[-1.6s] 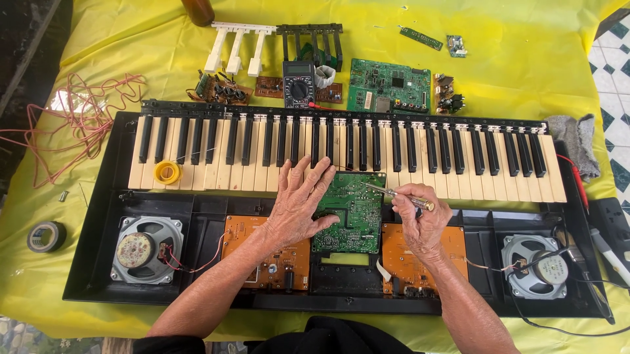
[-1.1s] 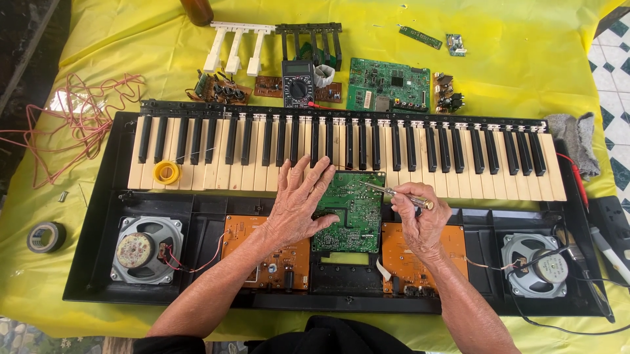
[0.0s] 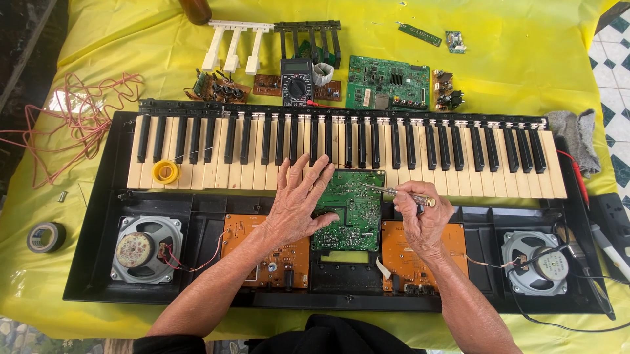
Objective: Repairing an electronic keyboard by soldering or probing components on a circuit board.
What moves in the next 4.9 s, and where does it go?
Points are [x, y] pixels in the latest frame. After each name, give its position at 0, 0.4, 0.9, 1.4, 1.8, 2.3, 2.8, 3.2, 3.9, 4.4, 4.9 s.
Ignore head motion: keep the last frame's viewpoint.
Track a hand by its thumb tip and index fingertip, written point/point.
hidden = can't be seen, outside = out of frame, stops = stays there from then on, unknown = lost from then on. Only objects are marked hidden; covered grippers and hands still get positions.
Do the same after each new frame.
right hand: [401, 189]/[399, 191] [404, 188]/[403, 189] [410, 185]/[408, 190] [407, 188]/[406, 191] [406, 188]/[404, 191] [401, 191]/[400, 194] [397, 191]/[397, 194] [397, 191]/[396, 193] [389, 194]/[388, 194] stops

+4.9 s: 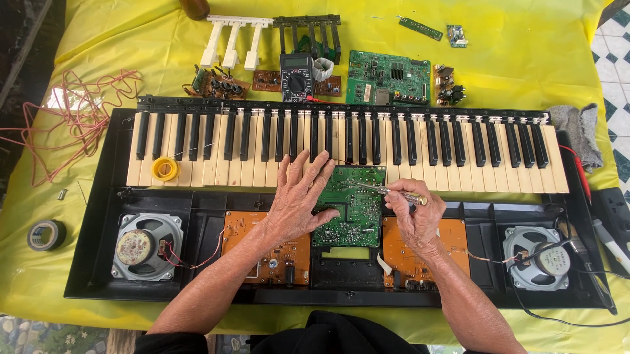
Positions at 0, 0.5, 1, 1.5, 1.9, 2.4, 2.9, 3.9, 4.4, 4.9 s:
metal probe screwdriver: [394, 193] [394, 192] [383, 196] [379, 202] [380, 202] [380, 204] [416, 194] [399, 196] [396, 197] [392, 199]
right hand: [390, 190]/[390, 188] [392, 187]/[391, 186] [376, 194]/[378, 192] [369, 189]/[376, 197] [372, 190]/[377, 199] [369, 191]/[376, 201] [412, 173]/[415, 191] [392, 180]/[397, 193] [385, 184]/[392, 194] [385, 185]/[391, 196]

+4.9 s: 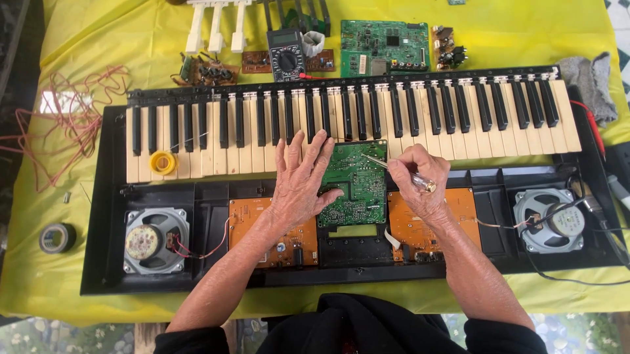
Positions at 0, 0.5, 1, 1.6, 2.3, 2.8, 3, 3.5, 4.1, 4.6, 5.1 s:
metal probe screwdriver: [400, 172] [397, 174] [396, 175] [393, 177] [387, 180] [383, 181] [382, 181] [389, 178] [387, 179] [389, 181] [396, 181]
left hand: [341, 192]/[333, 140] [350, 199]/[342, 149] [353, 198]/[334, 145] [350, 195]/[336, 146] [349, 187]/[322, 139] stops
right hand: [391, 159]/[399, 169] [391, 159]/[399, 171] [388, 162]/[397, 172] [384, 165]/[392, 174] [379, 169]/[387, 178] [372, 171]/[381, 179] [372, 172]/[380, 180] [381, 168]/[389, 177] [379, 168]/[388, 178] [380, 168]/[388, 181] [388, 167]/[397, 179]

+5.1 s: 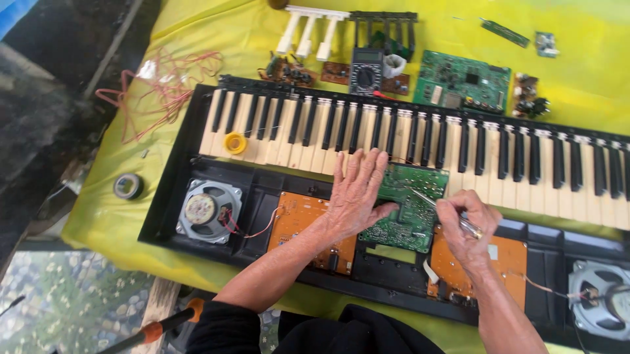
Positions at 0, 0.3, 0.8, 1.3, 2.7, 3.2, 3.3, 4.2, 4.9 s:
metal probe screwdriver: [447, 213] [451, 211] [450, 213] [450, 212] [452, 210] [453, 210] [455, 210] [463, 208] [470, 209]
right hand: [441, 197]/[448, 211] [449, 194]/[454, 208] [444, 195]/[451, 210] [442, 194]/[448, 209] [445, 192]/[450, 207] [444, 193]/[449, 209] [446, 192]/[451, 208] [459, 190]/[462, 207] [466, 188]/[468, 208]

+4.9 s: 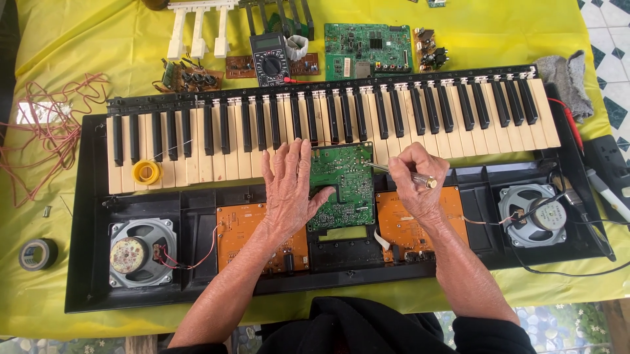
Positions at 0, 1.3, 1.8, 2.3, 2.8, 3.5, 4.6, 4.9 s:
metal probe screwdriver: [402, 174] [388, 163] [401, 158] [396, 169] [411, 157] [417, 172] stops
left hand: [333, 187]/[307, 142] [339, 188]/[309, 143] [341, 187]/[309, 143] [338, 189]/[309, 142] [353, 192]/[325, 140] [357, 186]/[345, 144] stops
right hand: [393, 155]/[400, 173] [377, 168]/[383, 159] [415, 168]/[400, 159] [392, 178]/[393, 166] [411, 170]/[418, 160] [421, 172]/[417, 165] [408, 173]/[408, 167] [414, 171]/[411, 166]

